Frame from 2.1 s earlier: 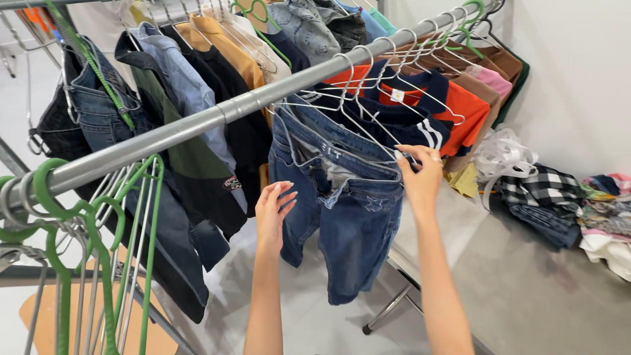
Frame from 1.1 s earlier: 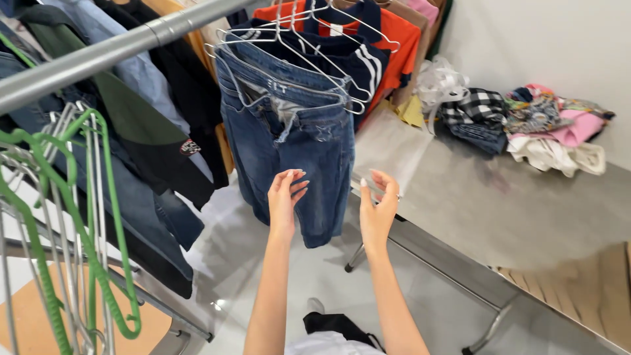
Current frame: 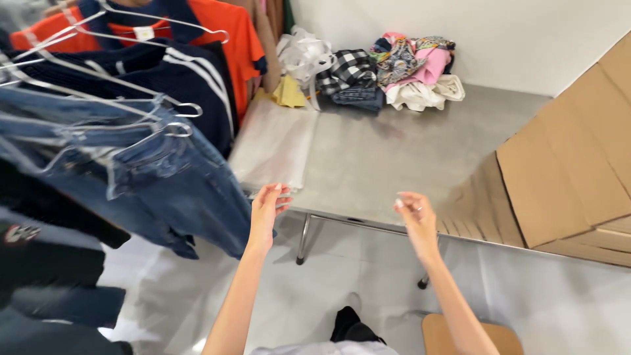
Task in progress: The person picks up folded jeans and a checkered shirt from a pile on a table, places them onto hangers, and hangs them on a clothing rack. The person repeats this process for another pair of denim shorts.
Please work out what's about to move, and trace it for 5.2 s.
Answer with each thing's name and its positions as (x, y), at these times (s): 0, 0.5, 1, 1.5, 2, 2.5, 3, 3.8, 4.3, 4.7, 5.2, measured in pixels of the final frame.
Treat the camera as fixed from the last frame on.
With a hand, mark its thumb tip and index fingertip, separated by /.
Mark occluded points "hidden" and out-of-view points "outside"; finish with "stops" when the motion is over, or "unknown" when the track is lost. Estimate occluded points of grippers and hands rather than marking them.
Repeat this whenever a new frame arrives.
black and white checkered pants: (348, 70) (348, 70) (348, 70) (348, 70) (359, 76) (380, 128) (375, 179) (314, 223) (277, 250) (242, 284) (219, 300)
left hand: (279, 187)/(285, 187) (327, 150)/(330, 151) (346, 119)/(349, 122) (335, 101)/(340, 104) (332, 115)/(336, 117) (379, 122)/(359, 101) (363, 170)/(344, 159) (300, 221)/(285, 202) (274, 243)/(261, 236) (250, 238)/(234, 243) (243, 288)/(219, 268)
right hand: (400, 203)/(402, 195) (449, 163)/(451, 159) (406, 129)/(407, 129) (360, 90)/(357, 65) (383, 85)/(378, 71) (394, 105)/(393, 114) (366, 152)/(365, 143) (308, 203)/(304, 191) (286, 215)/(282, 199) (235, 304)/(230, 237) (246, 247)/(240, 250)

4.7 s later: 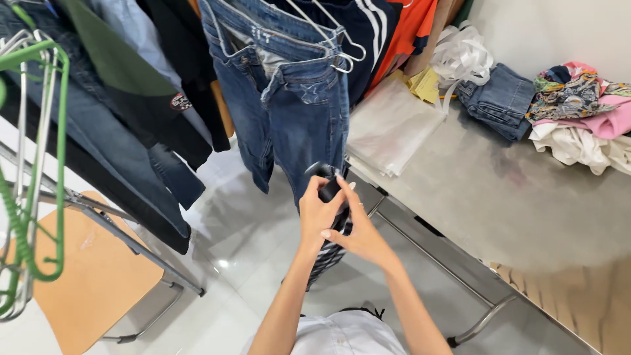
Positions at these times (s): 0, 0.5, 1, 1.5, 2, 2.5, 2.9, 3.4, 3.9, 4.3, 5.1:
black and white checkered pants: (327, 222) (303, 224) (272, 242) (199, 284) (169, 276) (183, 272) (260, 264) (312, 269) (296, 278) (285, 277) (286, 259)
green plastic hanger: (59, 138) (59, 138) (59, 138) (59, 138) (69, 120) (146, 101) (282, 176) (411, 193) (389, 188) (362, 210) (333, 208)
left hand: (348, 189)/(332, 186) (333, 224)/(319, 197) (194, 207)/(189, 205) (116, 259)/(103, 250) (140, 251)/(126, 230) (125, 251)/(122, 237) (216, 211)/(221, 203) (315, 214)/(319, 209) (299, 215)/(304, 212) (301, 220)/(305, 217) (258, 210)/(262, 204)
right hand: (320, 233)/(340, 177) (345, 194)/(334, 195) (337, 173)/(334, 176) (158, 215)/(153, 204) (61, 220)/(62, 197) (163, 192)/(154, 175) (315, 220)/(309, 211) (403, 229)/(411, 209) (391, 206)/(382, 229) (379, 204)/(365, 233) (342, 213)/(341, 227)

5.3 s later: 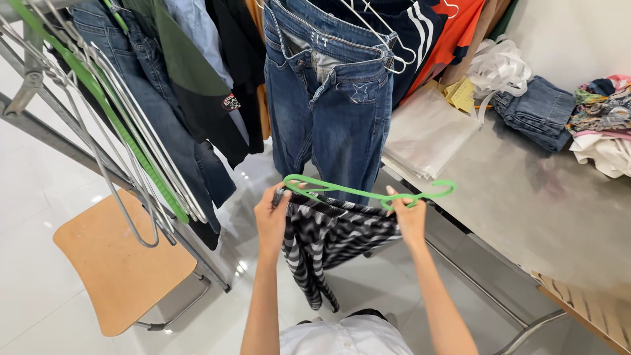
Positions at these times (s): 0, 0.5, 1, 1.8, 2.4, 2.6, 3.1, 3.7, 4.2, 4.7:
black and white checkered pants: (330, 235) (358, 238) (362, 238) (370, 238) (344, 200) (334, 177) (312, 95) (306, 93) stops
green plastic hanger: (367, 195) (383, 195) (390, 192) (391, 186) (335, 128) (325, 85) outside (295, 0) (295, 0) hidden
left hand: (290, 190)/(290, 182) (306, 204)/(313, 195) (300, 205)/(297, 200) (331, 196)/(323, 188) (282, 146)/(274, 134) (294, 127)/(291, 117) (282, 103)/(286, 100) (338, 97)/(345, 100) (447, 99)/(452, 102) (489, 95)/(493, 99)
right hand: (387, 191)/(388, 214) (387, 183)/(397, 205) (394, 181)/(400, 203) (400, 185)/(397, 204) (388, 174)/(391, 167) (372, 138)/(375, 137) (353, 48)/(357, 44) (391, 80)/(405, 66) (513, 119)/(511, 119) (606, 139)/(596, 141)

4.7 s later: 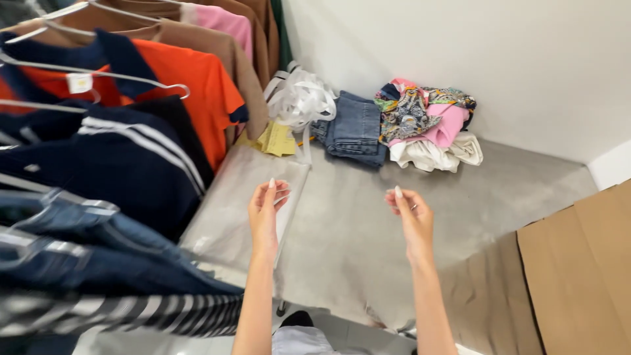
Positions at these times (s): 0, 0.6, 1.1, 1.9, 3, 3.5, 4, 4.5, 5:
blue denim shorts with pocket patch: (352, 128) (352, 128) (354, 127) (364, 144) (371, 174) (376, 233) (384, 303) outside outside
left hand: (273, 182)/(281, 183) (295, 141)/(302, 143) (297, 143)/(304, 146) (308, 141)/(320, 158) (328, 172)/(331, 171) (353, 228)/(329, 230) (373, 304)/(362, 292) outside/(345, 336) outside
right hand: (398, 192)/(393, 192) (362, 158)/(359, 166) (359, 146)/(360, 164) (389, 143)/(385, 160) (393, 189)/(389, 203) (400, 246)/(393, 258) (433, 325)/(477, 329) outside/(368, 317) outside

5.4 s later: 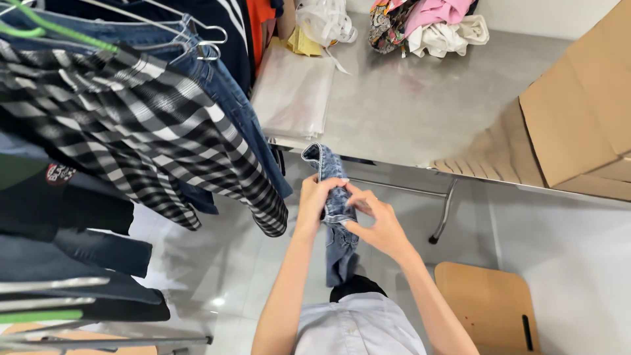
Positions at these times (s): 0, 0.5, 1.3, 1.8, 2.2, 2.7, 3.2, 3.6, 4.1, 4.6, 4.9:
blue denim shorts with pocket patch: (336, 217) (336, 237) (309, 231) (229, 314) (187, 344) (165, 354) (191, 314) (260, 253) (310, 246) (313, 261) (293, 278)
white wire hanger: hidden hidden hidden outside outside outside outside (221, 153) (270, 205) (272, 196) (253, 214)
left hand: (350, 183)/(344, 183) (344, 206)/(337, 197) (235, 238)/(236, 232) (150, 317)/(149, 314) (104, 347)/(102, 342) (100, 345)/(100, 341) (109, 314)/(109, 308) (137, 243)/(134, 234) (201, 188)/(179, 176) (202, 190)/(187, 192) (194, 205)/(154, 201)
right hand: (344, 225)/(349, 206) (375, 198)/(376, 194) (363, 171)/(359, 167) (206, 259)/(167, 239) (111, 283)/(103, 296) (119, 245)/(141, 274) (189, 186)/(199, 210) (351, 151)/(346, 173) (412, 207)/(398, 232) (404, 217)/(391, 246) (371, 255)/(368, 270)

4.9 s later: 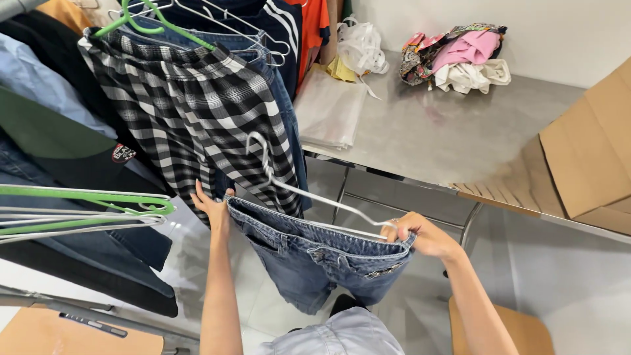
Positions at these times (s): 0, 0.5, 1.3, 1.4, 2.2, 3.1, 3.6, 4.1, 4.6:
blue denim shorts with pocket patch: (320, 258) (311, 263) (302, 259) (302, 259) (314, 244) (297, 250) (292, 250) (291, 248) (308, 241)
white wire hanger: (291, 195) (274, 208) (281, 199) (281, 199) (312, 181) (304, 191) (297, 186) (307, 188) (327, 181)
left hand: (235, 187)/(200, 180) (227, 200)/(230, 199) (210, 198)/(214, 198) (209, 198)/(213, 198) (223, 187)/(202, 184) (204, 194)/(199, 202) (192, 200)/(189, 205) (197, 184)/(193, 190) (209, 180)/(209, 182)
right hand: (401, 231)/(396, 251) (395, 224)/(391, 246) (388, 236)/(385, 236) (387, 235)/(385, 234) (406, 196)/(411, 221) (386, 221)/(374, 211) (383, 203)/(383, 211) (384, 219)/(381, 224) (383, 194)/(384, 209)

